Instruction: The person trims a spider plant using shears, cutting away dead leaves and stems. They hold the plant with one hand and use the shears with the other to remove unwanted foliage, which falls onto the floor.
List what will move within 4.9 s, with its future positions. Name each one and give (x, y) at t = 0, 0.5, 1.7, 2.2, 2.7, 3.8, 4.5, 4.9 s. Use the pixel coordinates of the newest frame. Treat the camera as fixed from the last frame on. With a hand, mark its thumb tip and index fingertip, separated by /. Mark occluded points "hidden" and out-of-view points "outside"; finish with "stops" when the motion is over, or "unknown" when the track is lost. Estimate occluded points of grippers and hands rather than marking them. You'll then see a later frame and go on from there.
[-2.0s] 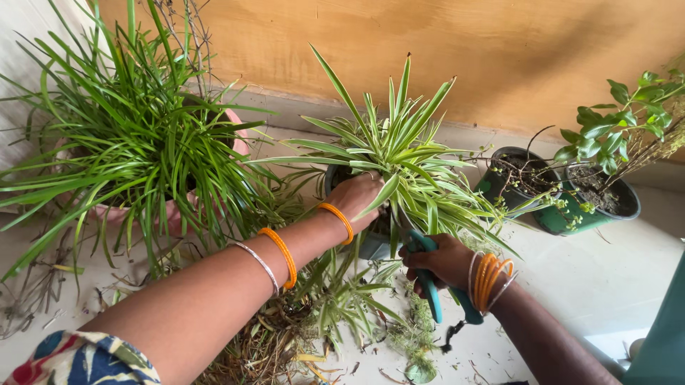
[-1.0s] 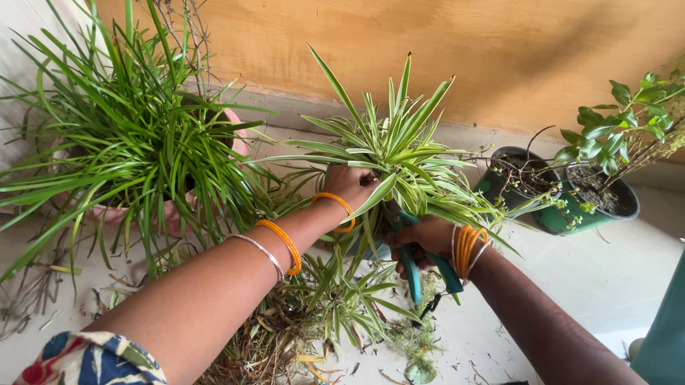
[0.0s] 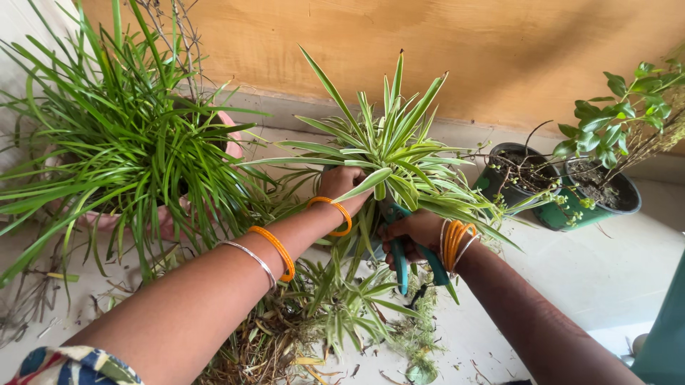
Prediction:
teal pruning shears: (401, 228) (406, 225) (399, 228) (392, 237) (392, 237) (417, 235) stops
left hand: (375, 184)/(363, 187) (373, 182)/(361, 186) (340, 206)/(336, 200) (340, 193)/(334, 193) (343, 198)/(337, 195) (371, 188)/(360, 176) (376, 183)/(365, 179) (372, 182)/(362, 175)
right hand: (385, 232)/(382, 238) (380, 233)/(390, 242) (380, 236)/(386, 249) (367, 245)/(378, 254) (365, 233)/(374, 239) (396, 245)/(407, 255) stops

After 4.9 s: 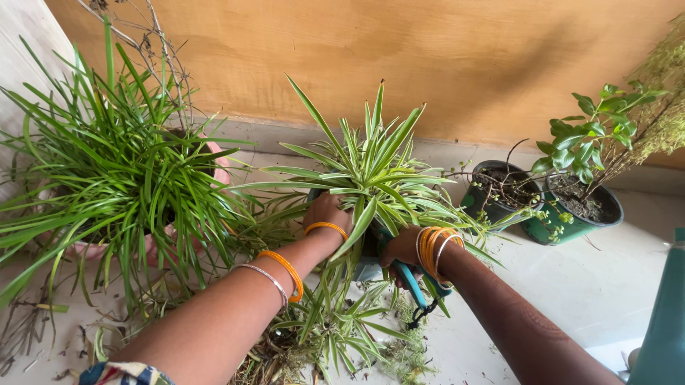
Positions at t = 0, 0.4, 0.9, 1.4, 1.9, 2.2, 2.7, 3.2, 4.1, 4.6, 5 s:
teal pruning shears: (397, 256) (399, 257) (397, 257) (372, 248) (423, 237) (442, 220) (414, 218) (418, 223) (336, 287) (321, 247) (343, 262)
potted variegated spider plant: (365, 197) (365, 197) (365, 197) (364, 197) (370, 199) (382, 196) stops
left hand: (358, 204)/(348, 197) (327, 239)/(328, 240) (279, 239)/(290, 219) (302, 234)/(312, 214) (333, 239)/(340, 231) (383, 240)/(389, 241) (335, 261)/(346, 259) (315, 225)/(314, 217) (300, 219)/(299, 225) (297, 218)/(294, 224) (298, 228)/(301, 226)
right hand: (382, 264)/(391, 272) (383, 265)/(390, 272) (380, 266)/(393, 278) (368, 264)/(381, 234) (405, 247)/(418, 218) (436, 227)/(442, 214) (401, 232)/(410, 227) (403, 232)/(407, 228) (320, 298)/(327, 297) (302, 264)/(312, 270) (324, 281)/(340, 286)

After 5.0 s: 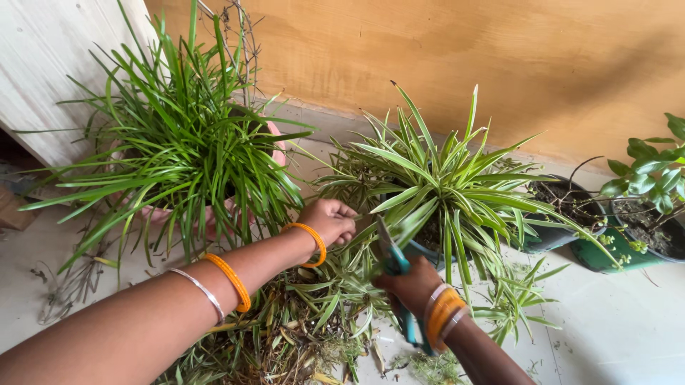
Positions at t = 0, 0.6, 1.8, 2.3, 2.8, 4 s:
teal pruning shears: (397, 265) (415, 287) (400, 253) (405, 249) (441, 272) (454, 274)
potted variegated spider plant: (439, 200) (439, 200) (439, 200) (439, 200) (438, 205) (455, 209)
left hand: (353, 223)/(356, 221) (381, 247)/(372, 243) (336, 246)/(332, 243) (344, 229)/(344, 226) (345, 231)/(345, 228) (378, 168)/(376, 171)
right hand: (376, 281)/(390, 288) (397, 301)/(408, 301) (391, 268)/(399, 249) (417, 266)/(422, 241) (413, 256)/(413, 238) (457, 275)/(452, 250)

